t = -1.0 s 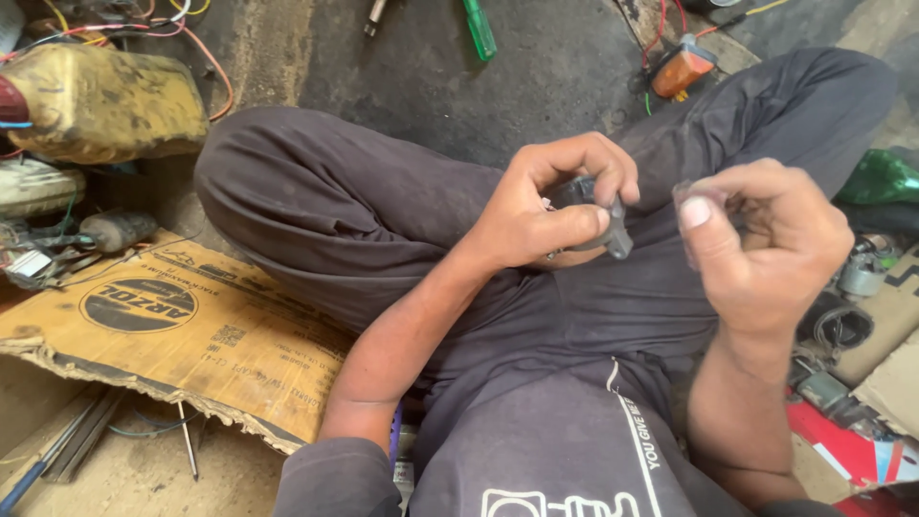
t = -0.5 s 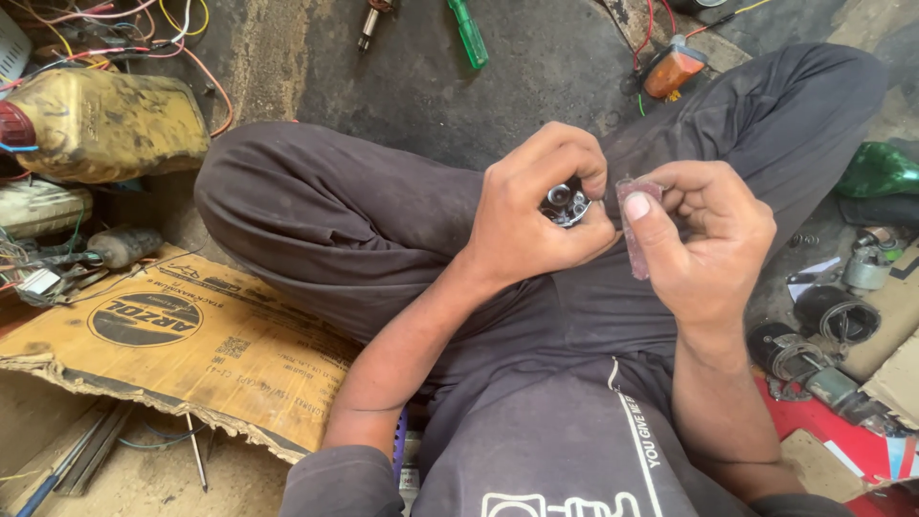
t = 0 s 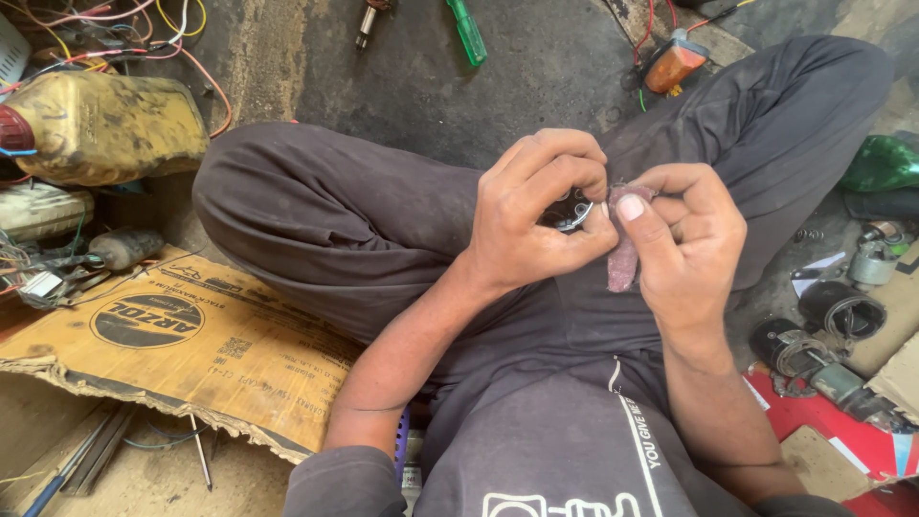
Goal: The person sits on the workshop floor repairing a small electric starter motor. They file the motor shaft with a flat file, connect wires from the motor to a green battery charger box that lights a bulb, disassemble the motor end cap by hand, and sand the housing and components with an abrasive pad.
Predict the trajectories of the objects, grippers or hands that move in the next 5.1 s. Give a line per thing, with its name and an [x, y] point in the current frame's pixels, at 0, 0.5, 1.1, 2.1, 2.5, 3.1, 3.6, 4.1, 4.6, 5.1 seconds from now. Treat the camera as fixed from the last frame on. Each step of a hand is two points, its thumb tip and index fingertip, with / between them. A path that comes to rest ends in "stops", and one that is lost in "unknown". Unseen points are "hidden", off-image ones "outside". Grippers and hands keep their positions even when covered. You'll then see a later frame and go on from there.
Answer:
starter motor end cap with brushes: [569, 211] [578, 221] [579, 220] [571, 215] [571, 219] [563, 217] [556, 216] [562, 216] [559, 214] [549, 204]
reddish abrasive pad: [623, 241] [638, 219] [636, 232] [634, 241] [648, 236] [628, 254] [614, 242] [614, 231] [621, 235] [609, 234]
left hand: [600, 210]/[592, 187] [608, 225]/[601, 200] [613, 226]/[610, 199] [611, 231]/[604, 201] [608, 231]/[602, 203] [597, 228]/[587, 209] [599, 228]/[588, 204] [603, 225]/[590, 196] [596, 224]/[586, 198] [594, 220]/[582, 196]
right hand: [631, 196]/[638, 190] [652, 170]/[660, 170] [648, 187]/[653, 179] [654, 199]/[656, 192] [661, 192]/[663, 186] [651, 215]/[643, 217] [633, 204]/[628, 204] [631, 195]/[623, 196] [632, 192]/[622, 192] [626, 189]/[616, 188]

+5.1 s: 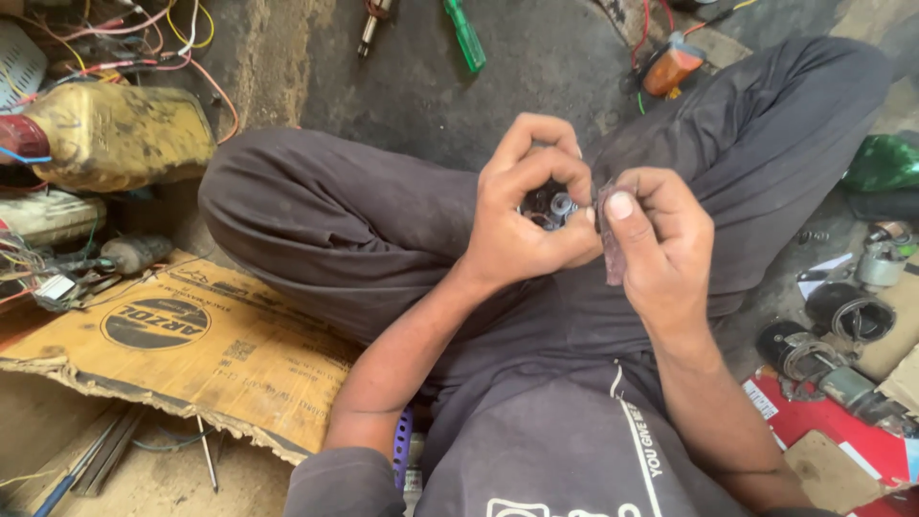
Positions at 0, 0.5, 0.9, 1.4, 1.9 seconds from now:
starter motor end cap with brushes: [550, 205] [556, 208] [560, 209] stops
reddish abrasive pad: [610, 236] [615, 224] [632, 237] [623, 236] [617, 240]
right hand: [627, 189]/[618, 189] [627, 185]/[617, 188] [650, 194]/[638, 194] [636, 197]/[632, 194] [636, 198]/[631, 195]

